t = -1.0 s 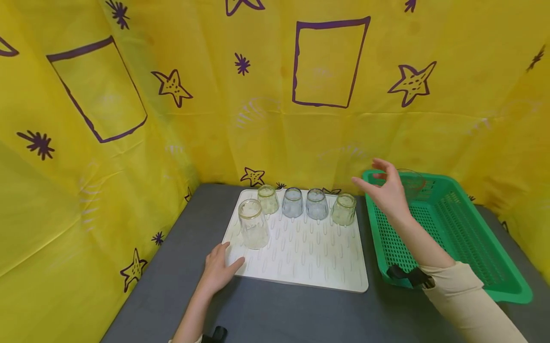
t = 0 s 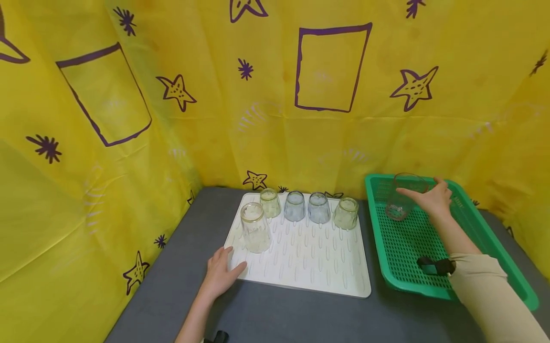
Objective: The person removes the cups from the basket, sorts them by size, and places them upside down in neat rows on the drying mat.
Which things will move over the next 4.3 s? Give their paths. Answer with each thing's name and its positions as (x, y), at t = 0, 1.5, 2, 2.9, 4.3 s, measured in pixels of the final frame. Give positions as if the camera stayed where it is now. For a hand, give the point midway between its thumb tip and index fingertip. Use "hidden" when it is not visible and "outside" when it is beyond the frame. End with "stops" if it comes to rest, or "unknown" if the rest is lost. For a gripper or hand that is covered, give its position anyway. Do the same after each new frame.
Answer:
tall pink transparent cup: (404, 196) (410, 193) (405, 194) (356, 222) (314, 258)
right hand: (422, 182) (423, 179) (420, 178) (364, 205) (312, 248)

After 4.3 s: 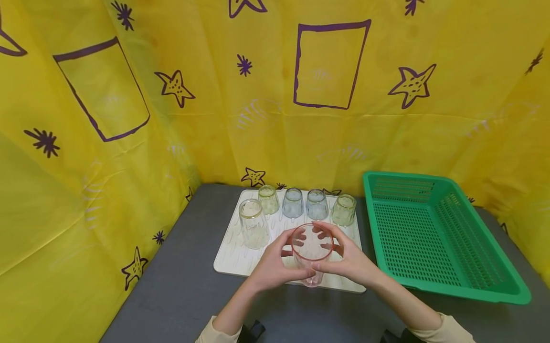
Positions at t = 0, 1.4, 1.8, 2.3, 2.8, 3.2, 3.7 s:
tall pink transparent cup: (312, 253) (315, 252) (313, 255) (311, 248) (309, 247) (309, 235) (301, 228)
left hand: (307, 251) (290, 245) (293, 249) (284, 244) (281, 242) (250, 232) (225, 232)
right hand: (310, 244) (319, 259) (319, 262) (325, 248) (324, 246) (324, 231) (307, 218)

